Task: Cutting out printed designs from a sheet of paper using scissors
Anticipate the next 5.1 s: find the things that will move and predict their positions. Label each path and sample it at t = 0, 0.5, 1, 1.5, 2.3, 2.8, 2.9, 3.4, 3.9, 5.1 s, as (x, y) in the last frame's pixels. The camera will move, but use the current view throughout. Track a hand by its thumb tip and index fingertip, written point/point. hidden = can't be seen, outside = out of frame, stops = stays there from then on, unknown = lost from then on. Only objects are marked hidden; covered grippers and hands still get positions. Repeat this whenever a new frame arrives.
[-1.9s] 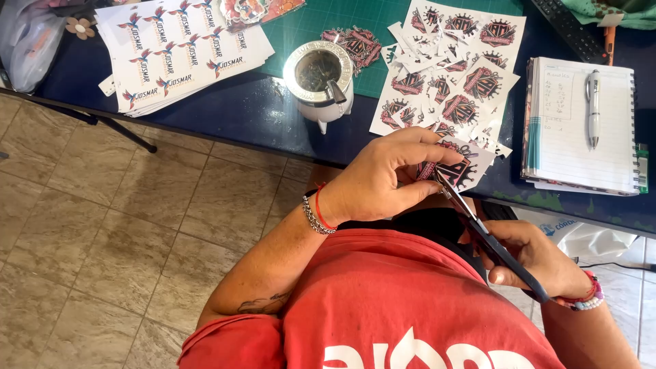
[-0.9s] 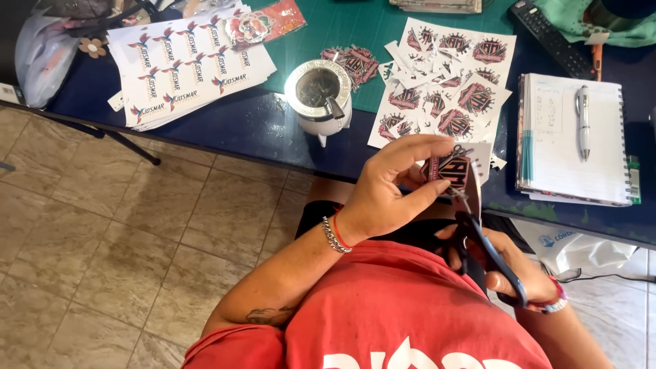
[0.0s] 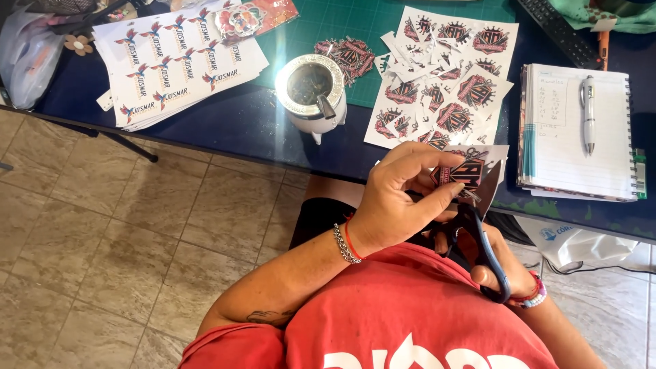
left hand: (454, 187)/(456, 162) (467, 193)/(471, 172) (464, 188)/(470, 169) (468, 187)/(466, 169) (472, 190)/(470, 172) (470, 188)/(467, 170) (468, 186)/(464, 170) (464, 185)/(462, 155) (457, 186)/(465, 160) (455, 175)/(459, 162)
right hand: (478, 273)/(433, 218) (473, 270)/(439, 227) (472, 268)/(445, 235) (468, 263)/(442, 224) (463, 266)/(460, 233) (464, 260)/(453, 225) (464, 260)/(453, 224) (476, 270)/(452, 227) (468, 274)/(444, 216) (473, 276)/(439, 220)

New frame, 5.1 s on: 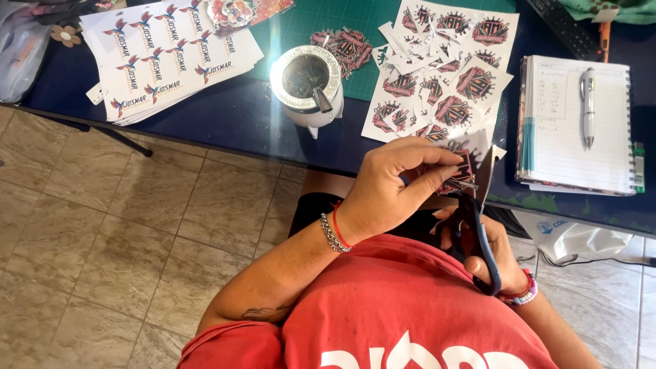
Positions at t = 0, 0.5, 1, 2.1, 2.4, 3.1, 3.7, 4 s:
dark-handled scissors: (475, 212) (478, 214) (480, 213) (486, 217) (486, 223) (485, 229) (486, 223) (486, 217)
paper piece with pink and black crown logo: (458, 166) (459, 181) (461, 184) (481, 194) (487, 195) (500, 195) (492, 192) (482, 186)
left hand: (454, 170)/(458, 157) (461, 180)/(468, 141) (463, 183)/(464, 141) (471, 187)/(463, 170) (474, 190)/(464, 175) (481, 196)/(468, 181) (476, 186)/(465, 171) (481, 200)/(474, 167)
right hand: (471, 272)/(437, 215) (484, 281)/(429, 221) (476, 276)/(434, 230) (472, 266)/(448, 221) (467, 261)/(450, 229) (460, 257)/(465, 233) (460, 245)/(455, 242) (459, 250)/(456, 227)

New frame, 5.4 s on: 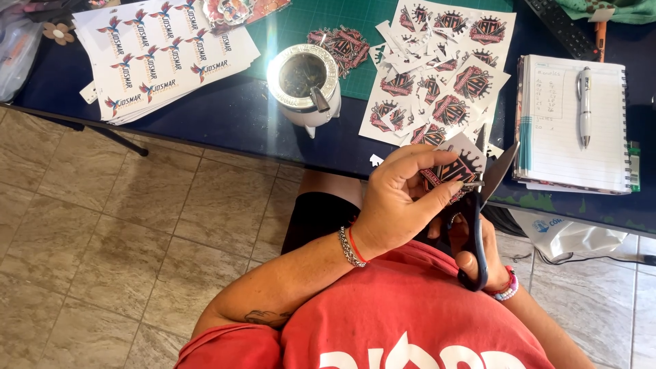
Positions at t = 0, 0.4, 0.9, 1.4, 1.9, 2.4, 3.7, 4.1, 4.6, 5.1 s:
dark-handled scissors: (477, 207) (477, 207) (475, 205) (474, 207) (469, 208) (465, 208) (461, 210) (465, 211) (469, 210) (482, 207)
paper piece with pink and black crown logo: (455, 169) (456, 169) (455, 165) (454, 160) (456, 156) (461, 150) (464, 158) (466, 156) (468, 158) (474, 165)
left hand: (458, 188)/(451, 154) (458, 189)/(452, 156) (453, 179)/(456, 150) (451, 175)/(446, 131) (444, 168)/(423, 110) (443, 160)/(447, 124) (445, 163)/(446, 137) (448, 164)/(442, 139) (453, 170)/(442, 145) (463, 177)/(464, 134)
right hand: (464, 263)/(443, 222) (464, 264)/(446, 223) (464, 261)/(454, 225) (465, 261)/(458, 228) (465, 263)/(438, 217) (464, 267)/(434, 223) (464, 265)/(427, 222) (465, 265)/(430, 222) (472, 268)/(429, 215) (476, 267)/(438, 213)

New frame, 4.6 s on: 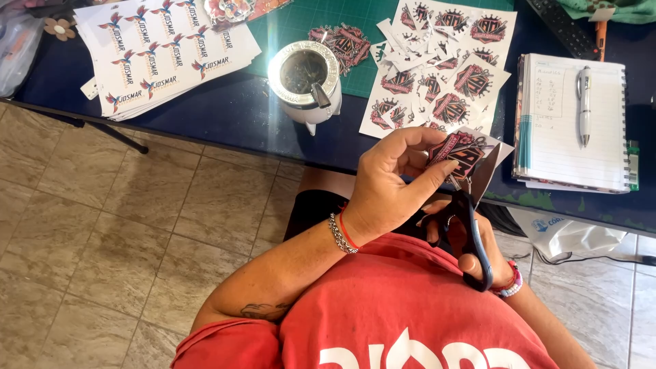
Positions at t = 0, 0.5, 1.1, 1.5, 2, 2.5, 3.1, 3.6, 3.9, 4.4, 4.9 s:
dark-handled scissors: (467, 207) (480, 204) (496, 212) (499, 217) (501, 223) (503, 224) (503, 224) (502, 218) (498, 215) (494, 209) (490, 204)
paper piece with pink and black crown logo: (466, 155) (473, 162) (487, 179) (496, 185) (503, 195) (513, 201) (517, 202) (506, 192) (493, 182) (483, 171) (479, 159)
left hand: (452, 166)/(441, 141) (461, 173)/(463, 130) (476, 180)/(476, 150) (483, 186)/(478, 164) (492, 193)/(482, 179) (502, 204)/(487, 197) (506, 213)/(489, 206) (493, 193)/(479, 186) (482, 178)/(473, 171) (485, 183)/(469, 159) (470, 165)/(446, 140)
right hand: (470, 264)/(428, 212) (474, 263)/(437, 210) (472, 263)/(468, 219) (470, 262)/(474, 220) (466, 259)/(474, 224) (467, 255)/(477, 228) (472, 251)/(483, 232) (475, 253)/(485, 232) (469, 255)/(468, 228) (467, 255)/(459, 209) (461, 256)/(445, 204)

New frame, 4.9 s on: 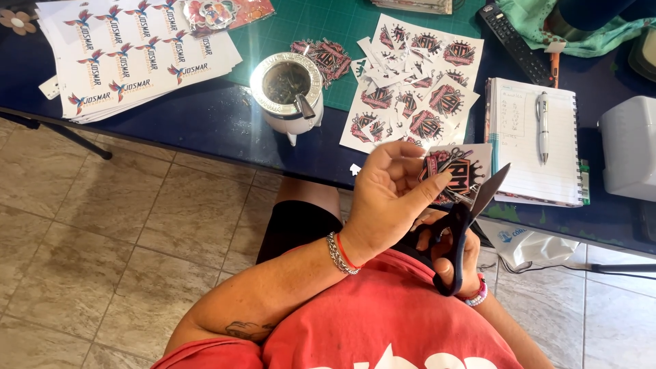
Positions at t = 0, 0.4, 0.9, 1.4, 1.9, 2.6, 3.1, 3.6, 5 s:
dark-handled scissors: (466, 216) (466, 217) (466, 216) (462, 216) (455, 215) (447, 215) (441, 216) (442, 216) (455, 215)
left hand: (449, 178)/(426, 154) (454, 191)/(443, 161) (448, 188)/(445, 161) (445, 181)/(441, 160) (439, 170)/(435, 135) (442, 170)/(441, 130) (443, 168)/(448, 140) (442, 167)/(450, 142) (444, 183)/(436, 149)
right hand: (440, 266)/(424, 216) (439, 268)/(429, 226) (444, 269)/(434, 223) (446, 275)/(423, 217) (442, 273)/(424, 225) (439, 274)/(415, 232) (437, 277)/(413, 234) (439, 275)/(407, 228) (446, 271)/(416, 221)

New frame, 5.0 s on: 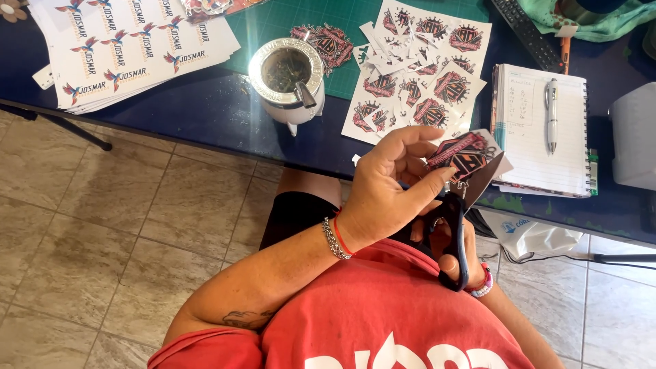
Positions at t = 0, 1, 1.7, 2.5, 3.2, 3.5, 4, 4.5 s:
dark-handled scissors: (459, 207) (468, 210) (476, 215) (476, 218) (478, 222) (479, 222) (483, 223) (485, 223)
paper piece with pink and black crown logo: (469, 158) (469, 169) (473, 180) (477, 188) (487, 192) (492, 195) (505, 203) (508, 205)
left hand: (448, 174)/(440, 138) (448, 168)/(452, 132) (455, 175)/(452, 161) (460, 192)/(457, 172) (470, 195)/(461, 179) (471, 193)/(461, 184) (484, 206)/(470, 200) (487, 209)/(472, 203)
right hand: (449, 264)/(419, 213) (451, 263)/(425, 212) (457, 264)/(436, 214) (451, 262)/(454, 225) (451, 258)/(459, 232) (447, 257)/(452, 230) (444, 255)/(448, 225) (448, 249)/(442, 242)

